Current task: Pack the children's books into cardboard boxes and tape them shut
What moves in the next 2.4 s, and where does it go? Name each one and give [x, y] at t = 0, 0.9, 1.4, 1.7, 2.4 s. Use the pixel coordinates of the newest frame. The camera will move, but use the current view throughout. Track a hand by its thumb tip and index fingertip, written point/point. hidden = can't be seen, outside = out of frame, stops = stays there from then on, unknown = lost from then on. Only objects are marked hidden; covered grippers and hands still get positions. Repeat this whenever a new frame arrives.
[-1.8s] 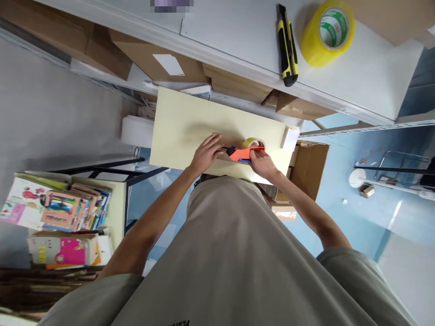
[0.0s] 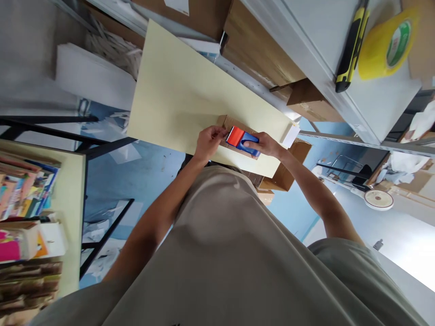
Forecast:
small brown cardboard box: [235, 135] [235, 135] [233, 137] [234, 137] [244, 146]
orange and blue tape dispenser: [242, 140] [235, 135] [236, 136] [236, 135] [266, 159]
left hand: [228, 129]/[224, 135] [221, 117]/[217, 127] [226, 133]/[225, 120] [231, 139]/[232, 126] [232, 142]/[234, 128]
right hand: [242, 146]/[249, 148] [228, 133]/[244, 147] [229, 135]/[244, 148] [228, 135]/[243, 147] [258, 158]/[271, 171]

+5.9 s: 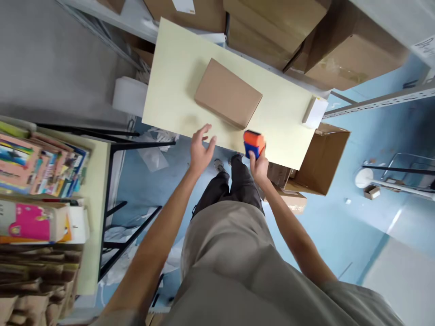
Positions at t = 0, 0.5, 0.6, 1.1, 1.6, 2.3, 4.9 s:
small brown cardboard box: [228, 93] [228, 93] [228, 93] [228, 93] [228, 93] [228, 93] [183, 85]
orange and blue tape dispenser: hidden [250, 171] [250, 174] [251, 171] [280, 158] [281, 144] [212, 126]
left hand: [215, 135]/[209, 119] [231, 171]/[233, 161] [234, 174]/[235, 168] [234, 168]/[234, 170] [222, 137]/[220, 140] [225, 125]/[224, 127] [209, 92]/[201, 65]

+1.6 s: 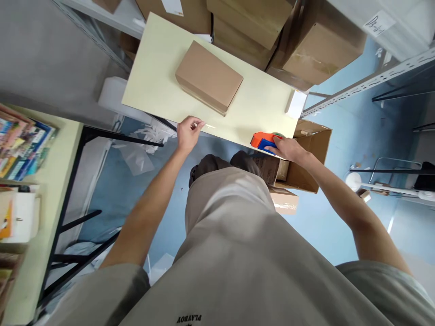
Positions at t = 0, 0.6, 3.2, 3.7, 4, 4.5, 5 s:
small brown cardboard box: [209, 78] [209, 78] [167, 66] [166, 62] [162, 62] [192, 82] [198, 77]
orange and blue tape dispenser: [266, 142] [267, 132] [195, 111] [211, 106] [199, 109] [230, 100] [239, 73]
left hand: [206, 120]/[204, 124] [209, 111]/[209, 113] [193, 78]/[186, 54] [194, 89]/[199, 69] [186, 97]/[193, 81] [201, 117]/[211, 110] [217, 113]/[219, 107]
right hand: [265, 147]/[272, 144] [265, 136]/[274, 132] [193, 116]/[187, 118] [209, 108]/[212, 110] [203, 113]/[199, 113] [231, 99]/[232, 108] [232, 73]/[235, 83]

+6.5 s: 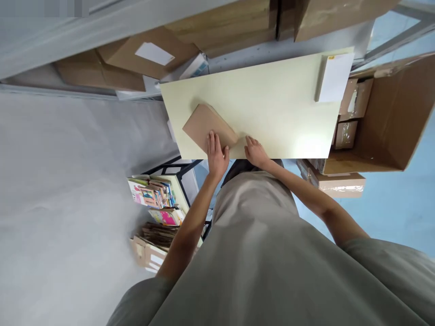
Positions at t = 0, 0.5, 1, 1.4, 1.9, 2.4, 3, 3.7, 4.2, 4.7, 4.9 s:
small brown cardboard box: [209, 129] [206, 125] [204, 127] [229, 114] [250, 126] [252, 124] [269, 109] [275, 109] stops
white shipping label: hidden hidden hidden hidden hidden hidden hidden [331, 77] [324, 106] [316, 132] [316, 137]
left hand: [227, 146]/[217, 132] [226, 144]/[222, 131] [195, 89]/[195, 102] [207, 113]/[209, 118] [236, 126]/[234, 128] [241, 135]/[236, 119] [246, 130]/[243, 110] [282, 117]/[285, 100] [311, 115]/[320, 91] [321, 118]/[325, 101] [339, 114]/[325, 124]
right hand: [246, 146]/[244, 135] [234, 142]/[229, 125] [233, 131]/[226, 134] [254, 126]/[259, 117] [264, 118]/[274, 115] [265, 129]/[269, 118] [309, 118]/[307, 94] [313, 74]/[318, 54] [332, 121]/[318, 121] [321, 146]/[315, 148] [343, 125]/[338, 126]

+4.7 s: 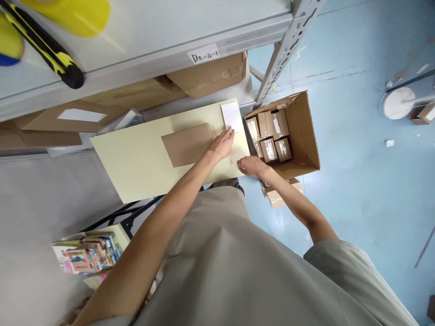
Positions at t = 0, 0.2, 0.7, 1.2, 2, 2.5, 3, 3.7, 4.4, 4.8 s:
white shipping label: [239, 156] [233, 161] [227, 149] [212, 158] [117, 202] [112, 196] [125, 206] [140, 187] [165, 187] [178, 165]
left hand: [234, 146]/[236, 133] [228, 145]/[232, 151] [203, 153]/[206, 155] [184, 168]/[186, 169] [100, 213]/[107, 210] [29, 189]/[34, 185] unknown
right hand: [242, 167]/[239, 169] [237, 151]/[238, 151] [230, 135]/[235, 134] [210, 144]/[216, 142] [92, 214]/[105, 211] [91, 215]/[105, 213] [103, 224]/[124, 219] [134, 203]/[134, 197] [174, 194]/[173, 198] [182, 167]/[195, 169]

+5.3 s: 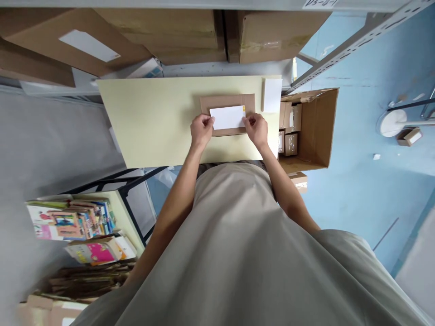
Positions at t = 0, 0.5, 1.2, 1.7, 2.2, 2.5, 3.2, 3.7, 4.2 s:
small brown cardboard box: [228, 114] [228, 114] [228, 114] [228, 114] [228, 114] [228, 114] [227, 136] [224, 150] [254, 185]
white shipping label: [228, 117] [227, 116] [225, 117] [225, 117] [225, 117] [225, 117] hidden hidden [258, 171]
left hand: [213, 117]/[212, 121] [211, 116]/[212, 120] [211, 113]/[206, 112] [232, 137]/[222, 115] [226, 135]/[221, 113] [220, 139]/[216, 117] [202, 138]/[204, 141] [205, 153]/[205, 158] [234, 177]/[233, 173]
right hand: [241, 114]/[245, 121] [241, 115]/[244, 121] [223, 130]/[231, 108] [221, 133]/[231, 107] [225, 130]/[232, 110] [233, 134]/[236, 114] [243, 131]/[252, 133] [238, 148]/[244, 145] [267, 193]/[266, 185]

